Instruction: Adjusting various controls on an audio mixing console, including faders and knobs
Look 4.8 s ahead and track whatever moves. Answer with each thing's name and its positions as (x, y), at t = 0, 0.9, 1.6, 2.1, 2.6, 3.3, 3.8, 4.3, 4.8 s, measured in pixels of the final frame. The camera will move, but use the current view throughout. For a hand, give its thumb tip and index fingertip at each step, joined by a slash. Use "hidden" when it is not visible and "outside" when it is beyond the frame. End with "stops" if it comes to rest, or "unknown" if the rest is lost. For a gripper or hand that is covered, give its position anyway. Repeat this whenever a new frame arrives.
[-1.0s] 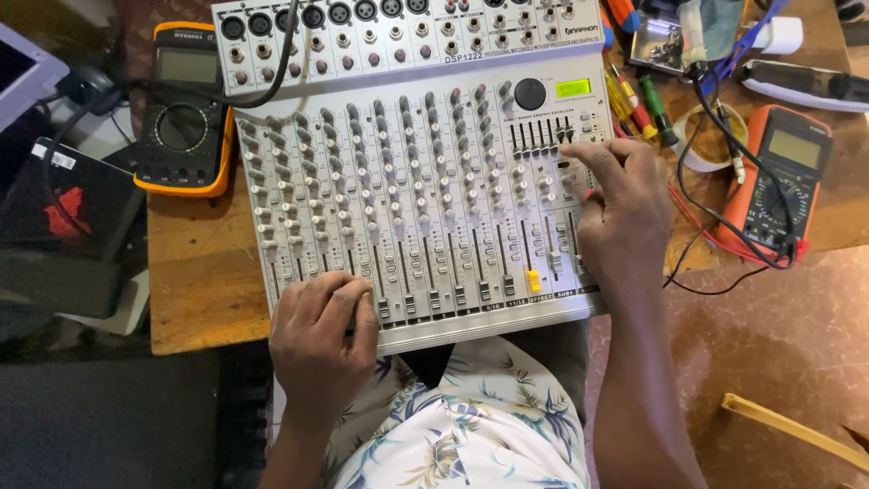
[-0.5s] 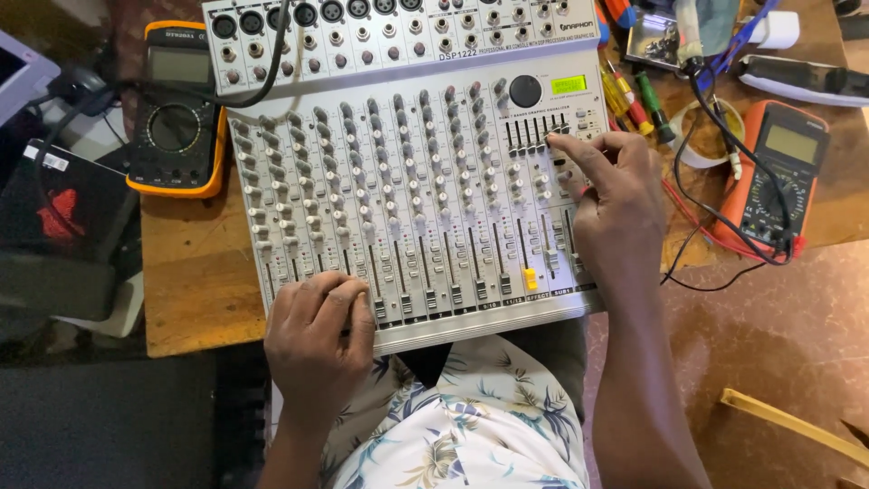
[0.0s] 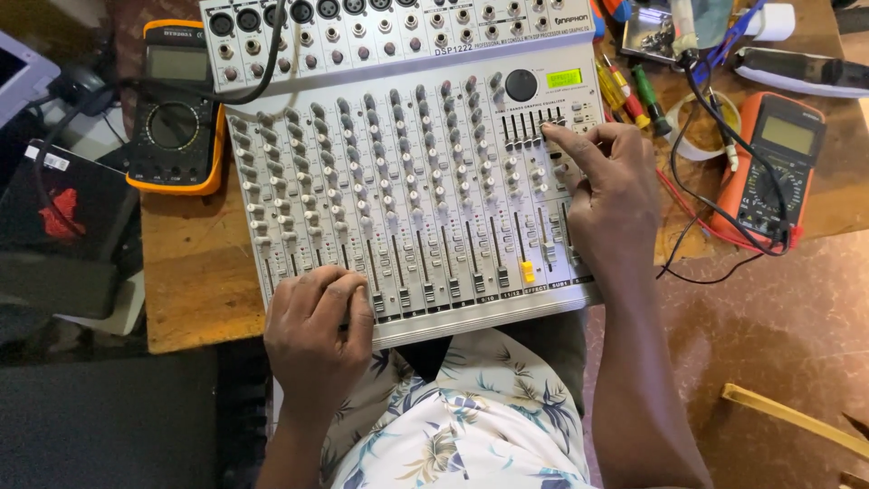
small equalizer slider: (509, 147) (509, 147) (509, 147) (509, 147) (509, 147) (507, 137) stops
small equalizer slider: (528, 144) (528, 144) (525, 129) stops
small equalizer slider: (538, 143) (535, 131) stops
right hand: (578, 178)/(551, 126) (581, 178)/(544, 128) (571, 176)/(536, 129) (569, 200)/(529, 141) (564, 203)/(525, 131) (566, 210)/(515, 140) (555, 204)/(516, 135) (560, 193)/(513, 128) (579, 199)/(562, 140)

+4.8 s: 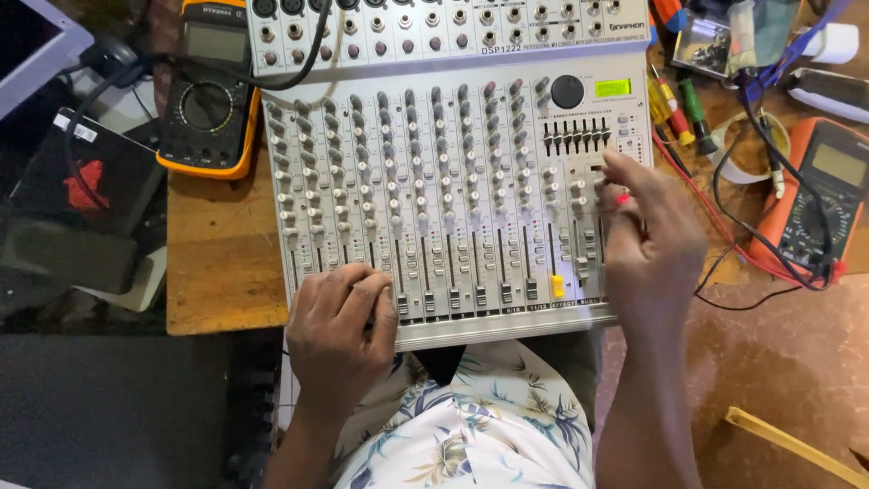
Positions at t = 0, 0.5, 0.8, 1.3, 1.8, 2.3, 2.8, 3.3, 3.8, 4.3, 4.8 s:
left hand: (383, 287)/(388, 281) (382, 287)/(391, 281) (375, 294)/(390, 287) (430, 284)/(443, 271) (477, 309)/(494, 281) (500, 323)/(503, 287) (502, 324)/(502, 288) stops
right hand: (621, 219)/(610, 157) (560, 287)/(537, 321) (543, 275)/(523, 310) (539, 273)/(516, 298) (544, 274)/(513, 297) (548, 289)/(520, 297) (550, 291)/(520, 297) (617, 258)/(587, 239) (607, 188)/(603, 178) (606, 188)/(603, 176) (524, 118)/(530, 111)

